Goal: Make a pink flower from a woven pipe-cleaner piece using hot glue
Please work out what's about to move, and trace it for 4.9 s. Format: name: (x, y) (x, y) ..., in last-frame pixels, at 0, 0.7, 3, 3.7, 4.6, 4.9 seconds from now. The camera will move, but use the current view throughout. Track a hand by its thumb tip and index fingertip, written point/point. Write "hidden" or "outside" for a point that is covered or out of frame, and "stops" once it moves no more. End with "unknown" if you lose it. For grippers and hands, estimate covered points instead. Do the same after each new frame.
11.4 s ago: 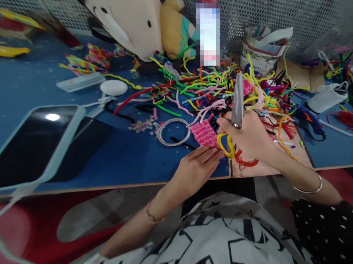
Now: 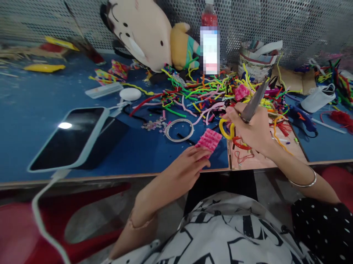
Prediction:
scissors with red and yellow handles: (245, 118) (238, 111) (189, 110) (245, 117) (232, 129) (227, 133)
pink woven pipe-cleaner piece: (205, 146) (200, 144) (197, 146) (198, 147) (205, 141) (205, 141)
left hand: (196, 167)/(211, 168) (202, 153)/(213, 144) (200, 156)/(215, 147) (202, 156)/(217, 154) (208, 161)/(217, 156) (207, 162)/(218, 157)
right hand: (223, 106)/(232, 124) (218, 101)/(228, 119) (178, 107)/(184, 114) (222, 105)/(227, 123) (211, 121)/(221, 136) (204, 132)/(218, 141)

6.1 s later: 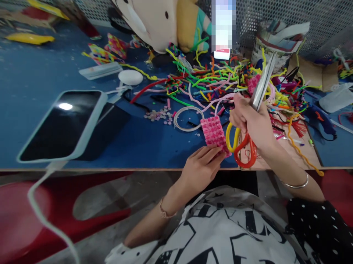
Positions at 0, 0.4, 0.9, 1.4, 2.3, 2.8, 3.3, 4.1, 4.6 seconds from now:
scissors with red and yellow handles: (253, 109) (228, 111) (256, 103) (240, 109) (239, 100) (238, 97) (247, 91) (240, 84) (236, 57)
left hand: (219, 157)/(226, 155) (219, 156)/(225, 156) (216, 156)/(226, 153) (214, 156)/(225, 153) (213, 156)/(226, 151) (213, 156)/(226, 152) (213, 156)/(226, 151) (213, 155)/(226, 151) (221, 156)/(224, 147)
right hand: (227, 87)/(244, 119) (199, 95)/(226, 118) (240, 74)/(247, 115) (215, 85)/(234, 114) (210, 83)/(232, 108) (213, 83)/(224, 94) (225, 71)/(232, 88) (213, 63)/(224, 80) (205, 29)/(218, 50)

